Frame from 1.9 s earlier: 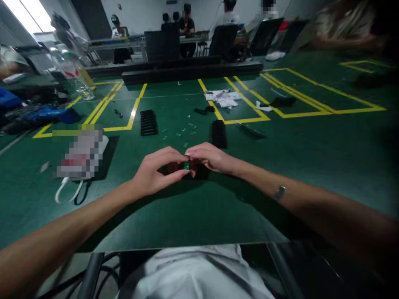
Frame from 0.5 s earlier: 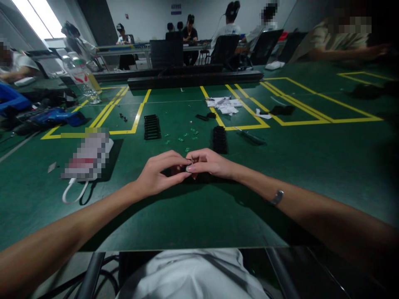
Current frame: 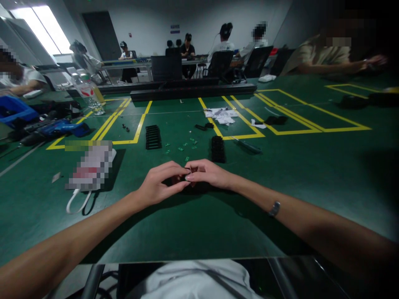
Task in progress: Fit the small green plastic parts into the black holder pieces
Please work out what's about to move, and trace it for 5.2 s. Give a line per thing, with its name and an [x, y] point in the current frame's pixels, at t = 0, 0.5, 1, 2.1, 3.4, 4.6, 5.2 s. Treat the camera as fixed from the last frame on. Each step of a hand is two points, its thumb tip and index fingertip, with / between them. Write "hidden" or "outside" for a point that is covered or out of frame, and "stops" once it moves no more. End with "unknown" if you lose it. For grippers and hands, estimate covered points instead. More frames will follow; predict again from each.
left hand: [187, 185]/[191, 174] [186, 184]/[189, 172] [185, 181]/[188, 170] [187, 181]/[189, 170] [188, 180]/[188, 162] [187, 187]/[194, 166] [188, 189]/[194, 165]
right hand: [186, 180]/[185, 180] [183, 176]/[184, 177] [183, 174]/[181, 177] [191, 157]/[187, 176] [182, 175]/[187, 179] [181, 182]/[189, 184] [182, 183]/[188, 185]

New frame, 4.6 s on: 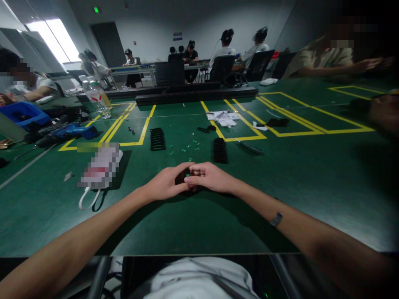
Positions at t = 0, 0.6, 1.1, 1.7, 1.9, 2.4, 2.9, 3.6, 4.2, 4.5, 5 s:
left hand: [191, 185]/[197, 165] [191, 187]/[197, 165] [192, 186]/[197, 164] [192, 189]/[197, 164] [190, 186]/[196, 164] [191, 186]/[197, 166] [190, 186]/[196, 168] [190, 187]/[196, 169] [189, 182]/[197, 165] [188, 178]/[195, 163] [188, 174]/[191, 167]
right hand: [185, 181]/[192, 183] [186, 181]/[192, 184] [186, 181]/[191, 184] [187, 181]/[193, 186] [187, 181]/[190, 185] [189, 181]/[187, 185] [190, 185]/[186, 185] [189, 184]/[186, 188] [190, 171]/[187, 185] [188, 185]/[186, 180] [188, 178]/[186, 179]

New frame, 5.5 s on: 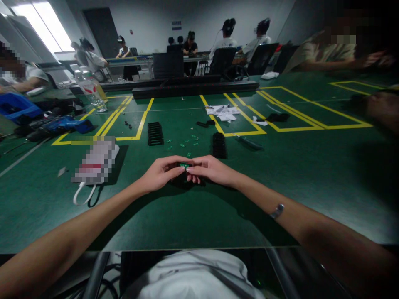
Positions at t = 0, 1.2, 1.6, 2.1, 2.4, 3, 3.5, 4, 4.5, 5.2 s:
right hand: [187, 170]/[185, 175] [187, 172]/[186, 174] [187, 172]/[186, 174] [186, 170]/[188, 173] [185, 170]/[185, 172] [185, 171]/[181, 170] [185, 171]/[183, 172] [185, 172]/[184, 173] [185, 170]/[184, 172] [189, 159]/[191, 156]

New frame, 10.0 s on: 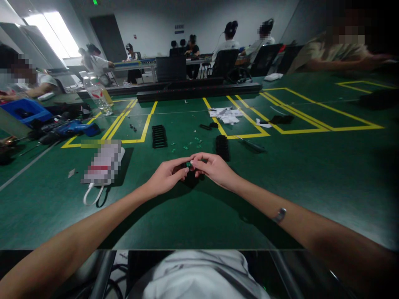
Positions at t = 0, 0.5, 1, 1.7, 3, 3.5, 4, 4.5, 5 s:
left hand: [189, 171]/[194, 158] [188, 168]/[194, 159] [189, 169]/[193, 159] [189, 172]/[193, 160] [188, 169]/[194, 160] [187, 165]/[193, 160] [186, 163]/[190, 155] [190, 172]/[192, 155] [190, 178]/[192, 155]
right hand: [192, 162]/[193, 165] [192, 163]/[193, 166] [192, 163]/[193, 165] [192, 163]/[193, 166] [192, 163]/[193, 165] [192, 161]/[192, 164] [190, 166]/[191, 160] [191, 169]/[188, 160] [193, 172]/[184, 161]

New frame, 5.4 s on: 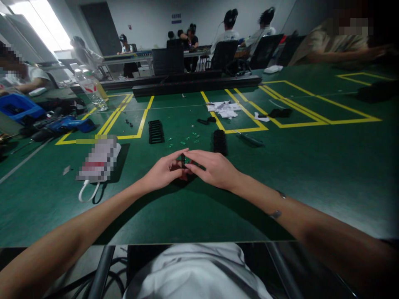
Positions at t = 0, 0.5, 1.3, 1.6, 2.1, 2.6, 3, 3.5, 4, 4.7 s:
right hand: [190, 168]/[181, 156] [190, 168]/[182, 155] [190, 167]/[181, 157] [190, 168]/[181, 158] [190, 168]/[181, 158] [190, 169]/[181, 160] [190, 169]/[181, 161] [190, 170]/[181, 161] [190, 171]/[181, 164] [189, 170]/[184, 163]

